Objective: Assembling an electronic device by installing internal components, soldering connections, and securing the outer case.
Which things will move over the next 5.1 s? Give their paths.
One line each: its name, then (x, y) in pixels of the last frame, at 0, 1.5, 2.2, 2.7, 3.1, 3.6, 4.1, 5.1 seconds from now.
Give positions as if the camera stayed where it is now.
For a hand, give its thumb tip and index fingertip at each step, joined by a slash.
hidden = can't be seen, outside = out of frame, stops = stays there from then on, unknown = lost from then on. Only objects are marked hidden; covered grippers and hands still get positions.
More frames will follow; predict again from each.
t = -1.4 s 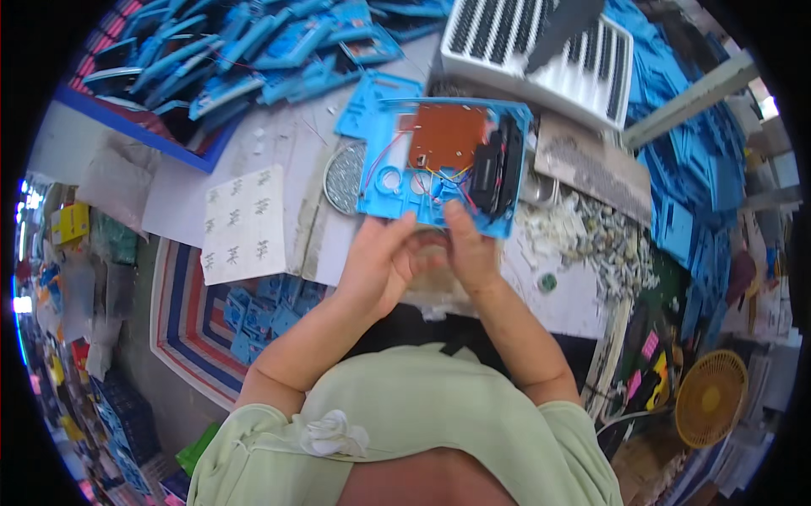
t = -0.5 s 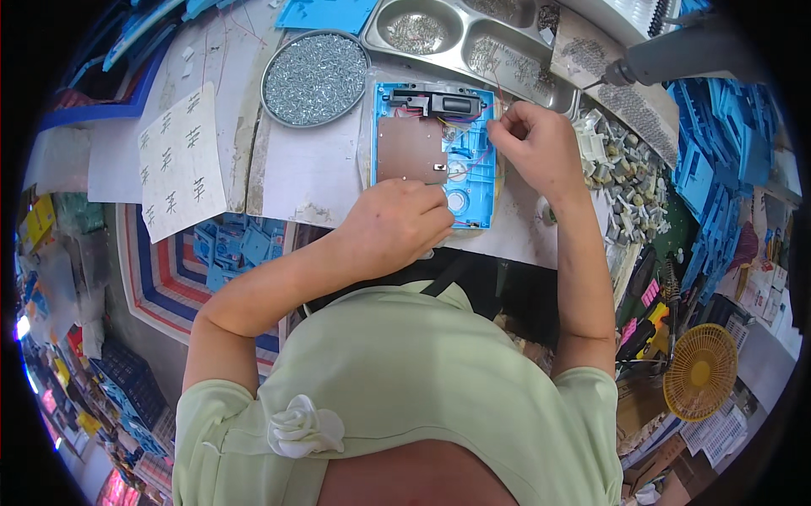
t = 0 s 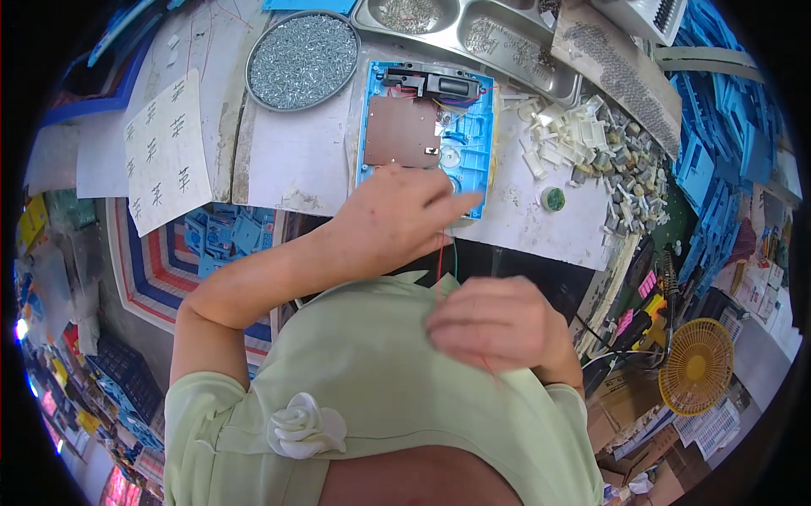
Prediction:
small round black speaker: hidden hidden (553, 95) (447, 189) stops
white plastic slider with stem: hidden hidden hidden hidden hidden (559, 174) (516, 198) (515, 230)
small metal coil spring: hidden hidden hidden hidden hidden hidden (481, 178) (486, 227)
left hand: (442, 232)/(460, 206) (366, 230)/(370, 214) (361, 226)/(368, 207) (361, 222)/(368, 203) (354, 226)/(363, 206) (522, 71)/(529, 65) (454, 179)/(469, 175) (454, 135)/(451, 127)
right hand: (451, 351)/(445, 327) outside (568, 97)/(573, 77) (459, 198)/(454, 180) (538, 180)/(546, 167) (564, 191)/(571, 171) (520, 220)/(535, 189) (515, 249)/(526, 219)

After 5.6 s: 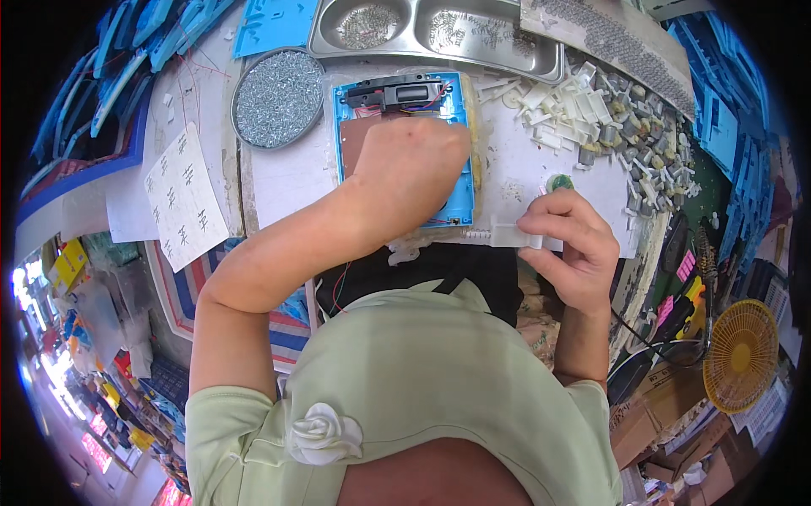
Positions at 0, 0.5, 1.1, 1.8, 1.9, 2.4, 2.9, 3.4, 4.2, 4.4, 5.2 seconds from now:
white plastic slider with stem: (511, 234) (466, 165) (451, 165) (450, 167) (453, 167) (448, 169) (438, 170) (436, 166) (435, 165) stops
small metal coil spring: (476, 234) (434, 164) (426, 165) (425, 166) (427, 165) (424, 166) (417, 166) (417, 163) (416, 162) (417, 161) hidden
left hand: (450, 161)/(446, 152) (409, 155)/(401, 149) (415, 162)/(408, 156) (414, 158)/(407, 155) (414, 158)/(406, 154) (406, 156)/(401, 150) (398, 156)/(392, 152) (397, 155)/(390, 152) (401, 156)/(395, 150) (397, 158)/(391, 152) (394, 172)/(394, 153)
right hand: (516, 255)/(521, 223) (494, 182)/(482, 158) (469, 180)/(461, 154) (468, 181)/(459, 158) (468, 183)/(459, 159) (473, 184)/(462, 159) (451, 188)/(449, 172) (466, 189)/(457, 168) (459, 184)/(449, 162) (461, 186)/(449, 166) (462, 185)/(459, 172)

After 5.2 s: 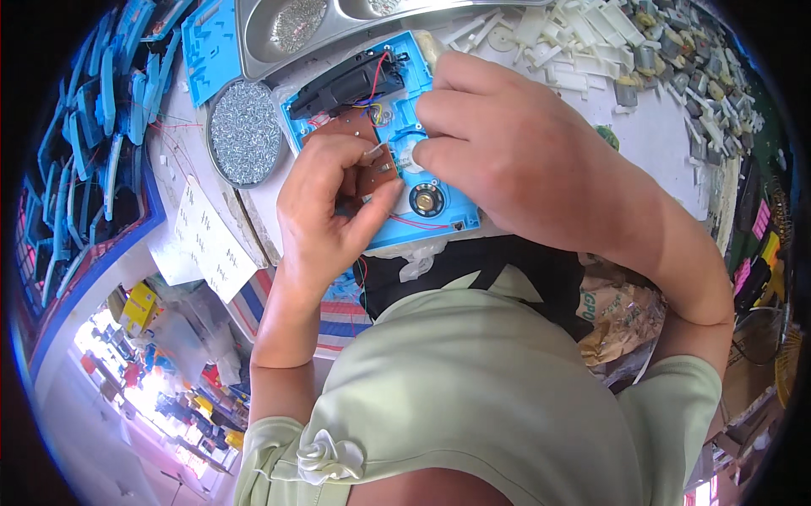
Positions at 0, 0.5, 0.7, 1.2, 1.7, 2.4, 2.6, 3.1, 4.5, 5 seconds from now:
blue plastic device casing with circuit board: (378, 139) (378, 139) (378, 139) (378, 139) (378, 139) (388, 151) (378, 154) (376, 153) (396, 151) (378, 153)
white plastic slider with stem: (409, 157) (416, 158) (419, 159) (409, 158) (404, 164) (406, 164) (402, 165) (399, 168) hidden (541, 132)
left hand: (382, 174)/(370, 156) (367, 176)/(361, 159) (372, 176)/(366, 162) (380, 174)/(373, 158) (393, 176)/(382, 153) (348, 110)/(325, 62) (352, 107)/(328, 57) (347, 108)/(323, 68) (355, 109)/(329, 75) (358, 129)/(333, 95)
right hand: (458, 176)/(449, 161) (451, 171)/(453, 168) (453, 161)/(448, 160) (452, 173)/(429, 157) (465, 174)/(429, 155) (470, 164)/(432, 150) (475, 164)/(425, 153) (463, 153)/(402, 140) (506, 158)/(490, 109) (571, 141)/(557, 115)

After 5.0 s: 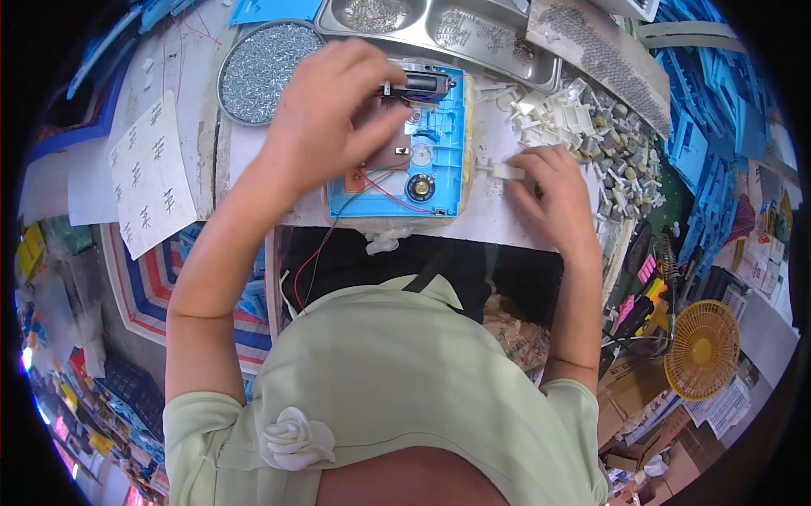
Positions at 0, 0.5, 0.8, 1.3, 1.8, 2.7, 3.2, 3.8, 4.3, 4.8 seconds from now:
white plastic slider with stem: (507, 171) (508, 170) (457, 161) (441, 156) stops
grey plastic button piece: hidden hidden hidden hidden hidden hidden hidden (604, 113) (569, 193) (564, 212)
left hand: (400, 116)/(403, 82) (419, 146)/(420, 138) (390, 136)/(389, 131) (393, 136)/(391, 131) (401, 143)/(395, 142) (371, 171)/(381, 145) (483, 137)/(497, 122) (540, 50)/(531, 43) (536, 30)/(528, 23) (572, 80)/(567, 66)
right hand: (519, 184)/(517, 164) (511, 191)/(516, 163) (473, 177)/(472, 153) (458, 172)/(459, 151) (453, 171)/(451, 151) (596, 131)/(599, 122) (599, 117)/(602, 116) (605, 116)/(608, 117) (574, 203)/(579, 207) (575, 225)/(575, 208)

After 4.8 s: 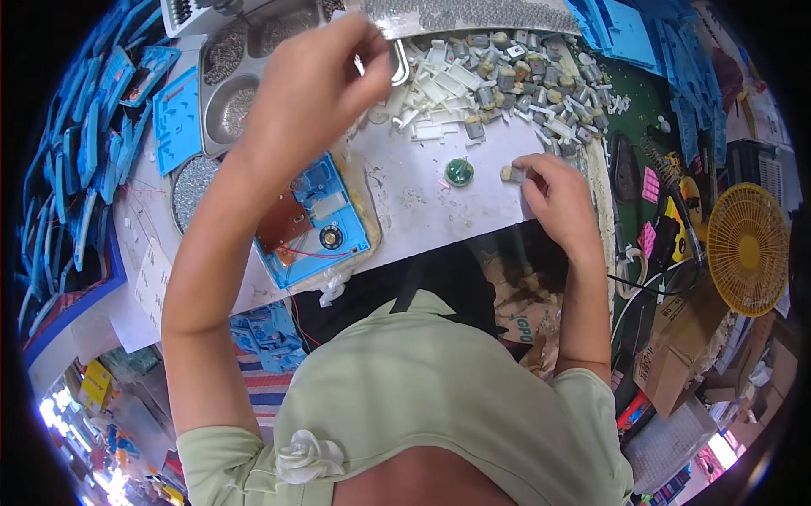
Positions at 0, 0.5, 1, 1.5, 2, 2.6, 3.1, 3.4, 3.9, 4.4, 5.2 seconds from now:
grey plastic button piece: (512, 175) (510, 179) (497, 165) (464, 169) (378, 245) (373, 246) (367, 259) (367, 266) (376, 249) (374, 253) (345, 227)
left hand: (381, 65)/(371, 55) (340, 284)/(343, 271) (347, 283)/(345, 274) (355, 284)/(354, 273) (365, 271)/(354, 245) (356, 264)/(345, 252) (345, 266)/(333, 261) (343, 266)/(336, 260) (339, 262)/(331, 243) (353, 269)/(343, 249) (323, 244)/(317, 229)
right hand: (529, 182)/(521, 164) (528, 184)/(537, 178) (505, 180)/(491, 151) (486, 178)/(456, 153) (383, 269)/(358, 224) (378, 260)/(361, 211) (372, 272)/(352, 243) (369, 272)/(345, 249) (367, 276)/(355, 212) (373, 281)/(352, 223) (368, 225)/(359, 210)

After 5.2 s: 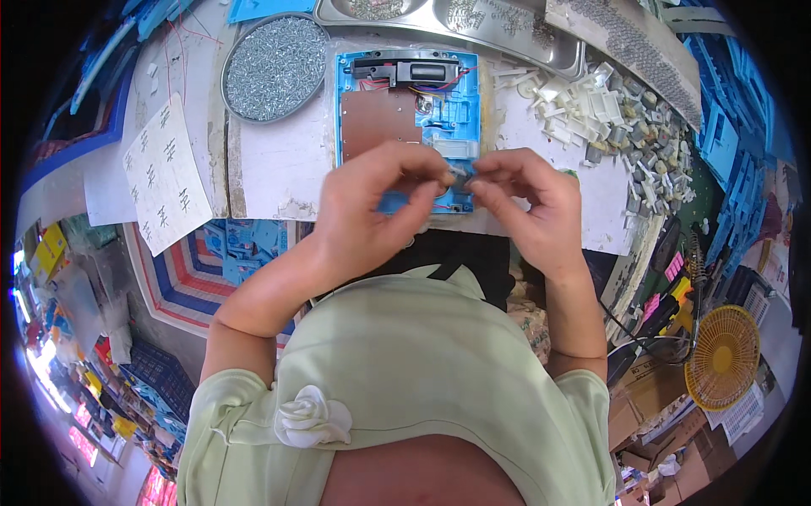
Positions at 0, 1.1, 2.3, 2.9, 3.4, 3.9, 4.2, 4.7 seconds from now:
grey plastic button piece: (460, 180) (471, 197) (483, 118) (459, 112) (421, 106) hidden hidden hidden
left hand: (428, 186)/(436, 167) (444, 204)/(447, 189) (410, 107)/(419, 95) (397, 131)/(400, 116) (397, 143)/(401, 128) (391, 160)/(399, 142) (381, 171)/(394, 143) (378, 168)/(394, 135)
right hand: (479, 189)/(479, 169) (486, 220)/(491, 184) (502, 130)/(504, 103) (469, 127)/(469, 100) (431, 108)/(417, 91) (442, 107)/(440, 92) (438, 112)/(436, 100) (408, 122)/(398, 106)

